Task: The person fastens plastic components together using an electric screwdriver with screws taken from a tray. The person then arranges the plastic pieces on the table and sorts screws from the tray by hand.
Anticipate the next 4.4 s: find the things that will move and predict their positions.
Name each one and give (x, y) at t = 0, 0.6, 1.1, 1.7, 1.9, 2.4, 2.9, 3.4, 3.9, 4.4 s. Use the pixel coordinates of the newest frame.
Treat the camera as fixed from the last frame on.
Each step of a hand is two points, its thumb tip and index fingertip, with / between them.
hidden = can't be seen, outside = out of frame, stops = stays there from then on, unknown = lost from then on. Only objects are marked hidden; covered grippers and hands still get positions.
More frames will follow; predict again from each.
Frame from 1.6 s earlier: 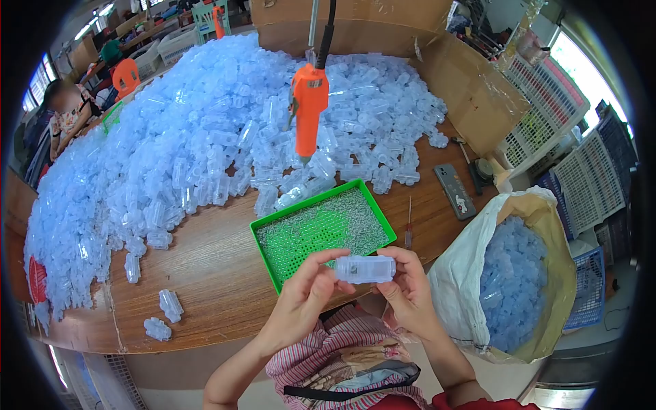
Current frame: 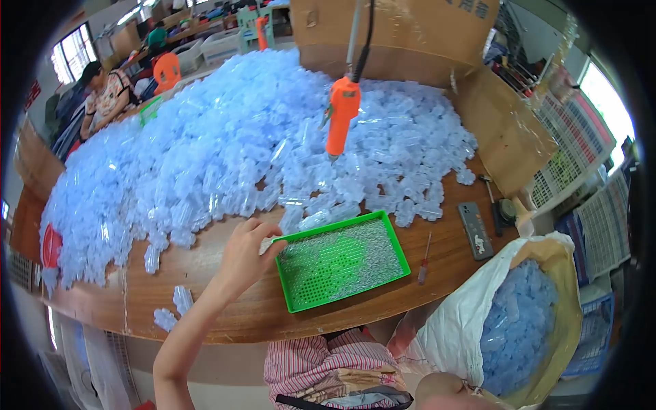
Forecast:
orange electric screwdriver: (341, 116) (341, 116) (341, 116) (359, 155) (360, 196) (330, 238) (330, 237) (329, 263) (297, 319) (293, 332)
translucent blue plastic component: (183, 299) (183, 299) (183, 299) (201, 298) (236, 310) (324, 348) (324, 340) stops
left hand: (280, 245)/(274, 232) (201, 285)/(192, 271) (161, 306)/(153, 299) (207, 309)/(192, 286) (243, 328)/(227, 290) (323, 349)/(331, 344) (322, 342)/(329, 338) stops

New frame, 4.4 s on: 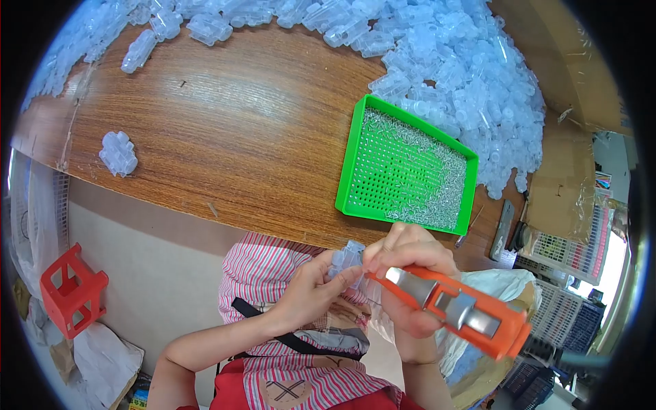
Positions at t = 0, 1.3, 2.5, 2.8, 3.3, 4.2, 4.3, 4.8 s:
orange electric screwdriver: (451, 306) (516, 241) (478, 294) (509, 189) (489, 178) (471, 296) (468, 293) (449, 309)
translucent blue plastic component: (346, 262) (348, 261) (347, 261) (357, 273) (355, 267) stops
right hand: (415, 341)/(388, 252) (561, 280)/(517, 192) (479, 324)/(431, 240) (520, 180)/(466, 134) (490, 168)/(441, 134) (476, 339)/(434, 261) (469, 334)/(426, 259) (416, 347)/(393, 262)

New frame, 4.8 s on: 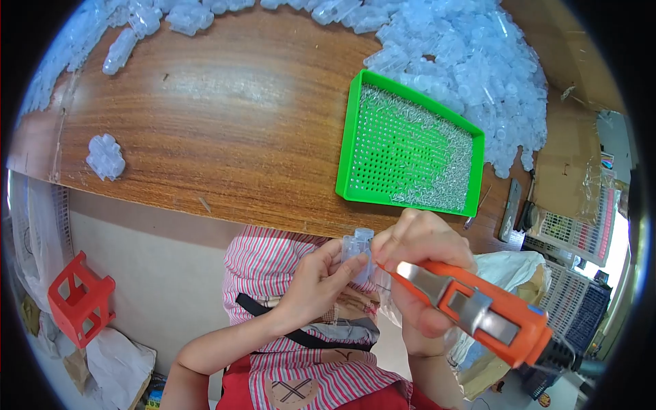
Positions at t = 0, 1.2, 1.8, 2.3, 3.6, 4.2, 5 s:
orange electric screwdriver: (467, 306) hidden hidden hidden (557, 81) (577, 146) (557, 172)
translucent blue plastic component: (358, 254) (524, 262) (526, 290) (540, 348) hidden hidden hidden
translucent blue plastic component: (106, 157) (106, 157) (106, 157) hidden (101, 157) (286, 162) (355, 281)
left hand: (362, 258)/(367, 249) (510, 292)/(535, 226) (508, 292)/(538, 268) (500, 296)/(530, 248) (117, 170)/(93, 150) (225, 228)/(321, 81) (358, 270)/(375, 262)
right hand: (430, 350)/(403, 253) (510, 286)/(546, 258) (512, 307)/(536, 283) (538, 346)/(550, 352) (551, 55)/(563, 57) (553, 123)/(545, 88) (523, 143)/(510, 114)

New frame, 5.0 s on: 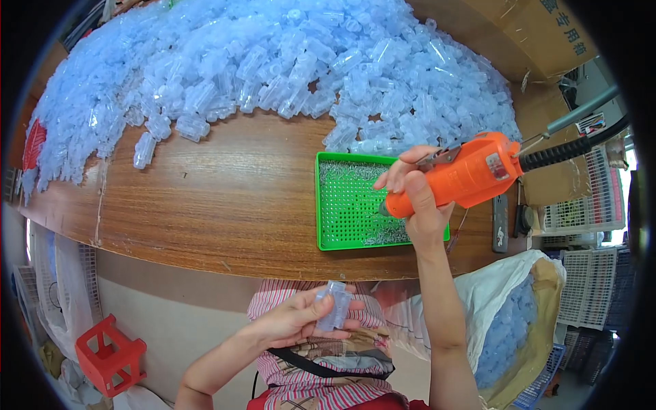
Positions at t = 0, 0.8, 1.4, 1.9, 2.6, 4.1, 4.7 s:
orange electric screwdriver: (456, 179) (422, 172) (401, 277) (369, 293) (430, 218) (399, 291) (402, 281)
translucent blue plastic component: (333, 305) (341, 293) (341, 290) (341, 290) (337, 296) (340, 285) (340, 287)
left hand: (330, 295)/(352, 292) (342, 295)/(352, 289) (343, 291)/(354, 291) (343, 294)/(352, 288) (339, 300)/(342, 289) (345, 290)/(347, 285) (346, 292)/(345, 284)
right hand: (411, 174)/(406, 155) (389, 162)/(379, 157) (439, 305)/(392, 254) (363, 323)/(351, 276) (429, 214)/(384, 180) (393, 317)/(363, 267) (380, 290)/(360, 256)

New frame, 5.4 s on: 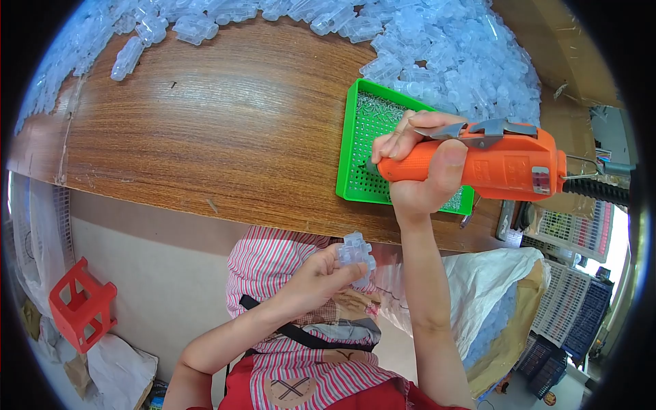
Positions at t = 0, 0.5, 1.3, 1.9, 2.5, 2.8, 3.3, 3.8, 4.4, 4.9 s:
orange electric screwdriver: (475, 162) (495, 282) (455, 288) (535, 108) (574, 95) stops
translucent blue plastic component: (356, 258) (354, 251) (351, 250) (392, 245) (477, 228) (501, 256) (538, 356) hidden hidden hidden
left hand: (364, 267)/(369, 260) (363, 256)/(368, 254) (361, 255)/(369, 250) (374, 221)/(404, 223) (454, 255)/(463, 170) (479, 265)/(484, 198) (479, 223)/(496, 185) (384, 153)/(391, 142) (366, 99)/(378, 75) (365, 93)/(371, 68)
right hand: (461, 149)/(418, 116) (517, 312)/(474, 229) (422, 311)/(398, 231) (514, 91)/(504, 90) (484, 253)/(490, 200) (495, 272)/(501, 245) (515, 315)/(543, 311) (438, 223)/(444, 207) (420, 204)/(426, 207) (427, 192)/(432, 194)

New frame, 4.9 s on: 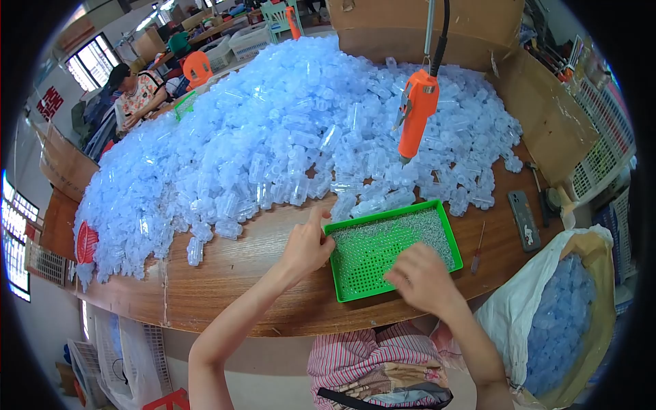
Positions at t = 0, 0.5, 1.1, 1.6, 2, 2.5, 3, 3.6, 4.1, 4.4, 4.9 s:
orange electric screwdriver: (416, 114) (416, 114) (416, 114) (416, 114) (416, 114) (416, 114) (424, 147) (421, 227) (415, 235) (411, 239) (396, 303)
translucent blue plastic component: hidden (343, 200) (351, 239) (384, 293) (373, 288) (371, 302) (378, 292) stops
left hand: (328, 238)/(325, 220) (341, 203)/(329, 206) (336, 241)/(336, 241) (373, 281)/(378, 260) (376, 297)/(369, 256) (367, 304)/(375, 296) (376, 297)/(379, 286) (376, 293)/(378, 287) stops
right hand: (385, 279)/(400, 275) (392, 296)/(397, 286) (392, 282)/(403, 254) (404, 285)/(386, 260) (399, 286)/(400, 262) (390, 307)/(388, 294) (418, 146)/(418, 122) (435, 217)/(396, 216) (434, 226)/(392, 227) (430, 232)/(387, 228) (432, 346)/(388, 291)

